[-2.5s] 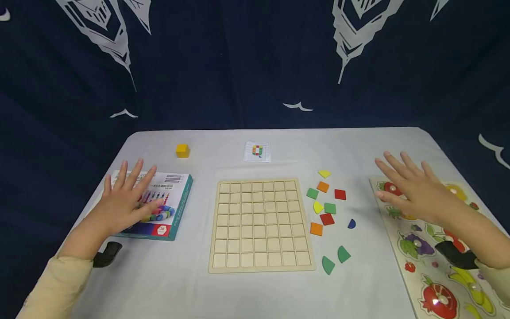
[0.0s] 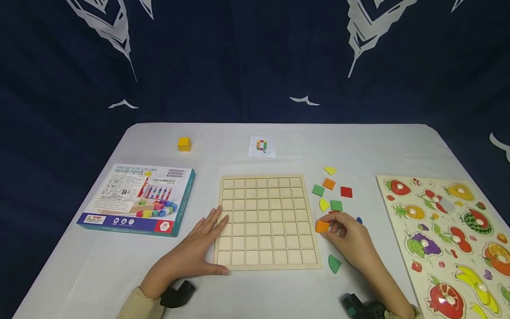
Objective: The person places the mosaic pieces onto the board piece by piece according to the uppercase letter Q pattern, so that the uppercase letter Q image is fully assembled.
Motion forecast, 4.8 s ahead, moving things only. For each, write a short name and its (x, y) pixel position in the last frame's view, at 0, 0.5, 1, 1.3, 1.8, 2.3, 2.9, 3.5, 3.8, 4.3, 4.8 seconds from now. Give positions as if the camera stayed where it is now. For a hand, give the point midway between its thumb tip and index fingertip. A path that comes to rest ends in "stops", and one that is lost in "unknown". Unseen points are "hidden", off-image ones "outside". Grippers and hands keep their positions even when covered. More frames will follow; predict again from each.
orange square tile: (322, 227) (290, 196) (250, 195) (251, 201) stops
right hand: (328, 228) (299, 195) (259, 192) (259, 197) (259, 199) (258, 199) (328, 169) (341, 178) (336, 180) stops

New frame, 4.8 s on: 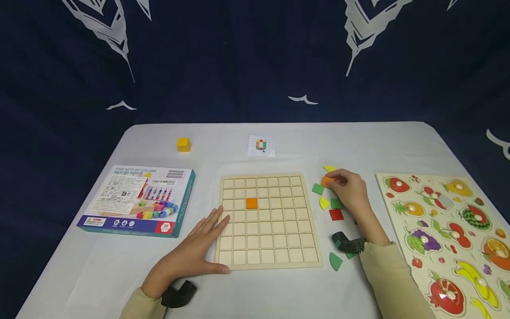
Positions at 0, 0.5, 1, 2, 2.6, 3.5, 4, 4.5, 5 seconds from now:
orange square tile: (327, 182) (328, 176) (296, 177) (253, 212) stops
right hand: (333, 179) (336, 172) (305, 173) (261, 208) (260, 211) (319, 168) (342, 156) (338, 167) (336, 168)

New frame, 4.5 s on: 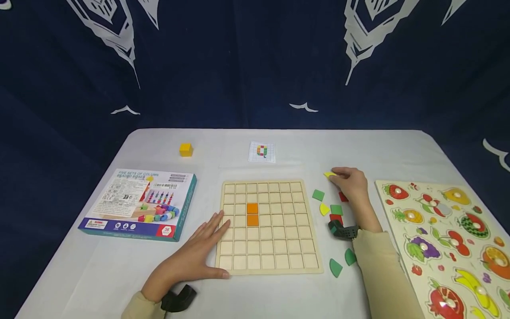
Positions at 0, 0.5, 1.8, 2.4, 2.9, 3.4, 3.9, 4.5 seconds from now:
yellow quarter-circle tile: (329, 175) (330, 175) (283, 168) (252, 192) (252, 198) stops
right hand: (338, 173) (336, 175) (291, 166) (260, 188) (260, 194) (260, 195) (300, 176) (328, 189)

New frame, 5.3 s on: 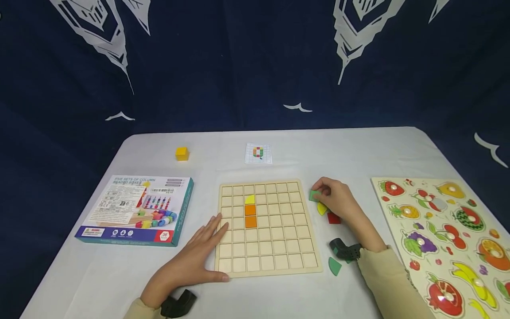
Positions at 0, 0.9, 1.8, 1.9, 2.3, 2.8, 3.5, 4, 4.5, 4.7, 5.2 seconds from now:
green square tile: (314, 195) (282, 203) (274, 209) stops
green square tile: (334, 208) (334, 208) (334, 208) (334, 208) (334, 208) (332, 207) (333, 208) (321, 195) (277, 214) (277, 217) (276, 221)
right hand: (319, 194) (288, 199) (280, 204) (280, 203) (321, 189) (339, 206) (338, 208) (327, 192) (285, 209) (284, 213) (282, 217)

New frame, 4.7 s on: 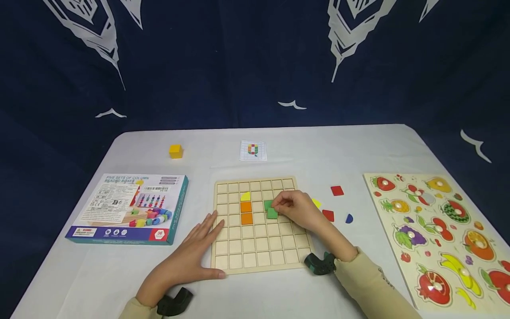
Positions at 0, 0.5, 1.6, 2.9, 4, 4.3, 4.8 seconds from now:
red square tile: (328, 215) (328, 215) (327, 214) (324, 211) (261, 228) stops
right hand: (279, 209) (278, 213) (329, 209) (324, 210) (259, 230) (259, 232) (291, 188)

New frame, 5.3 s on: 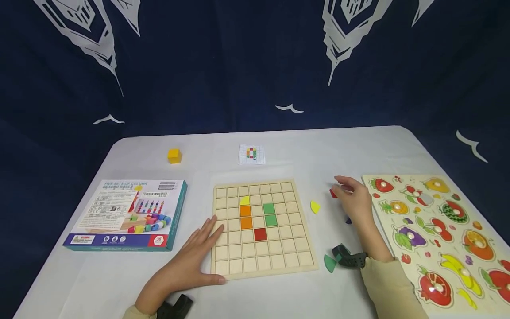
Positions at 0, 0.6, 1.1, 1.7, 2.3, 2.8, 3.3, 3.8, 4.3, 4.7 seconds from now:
red square tile: (334, 193) (335, 193) (333, 191) (319, 183) (277, 187) (259, 194) (256, 198) stops
right hand: (340, 182) (337, 190) (337, 190) (323, 183) (280, 188) (262, 195) (262, 197) (264, 195) (314, 192) (318, 206)

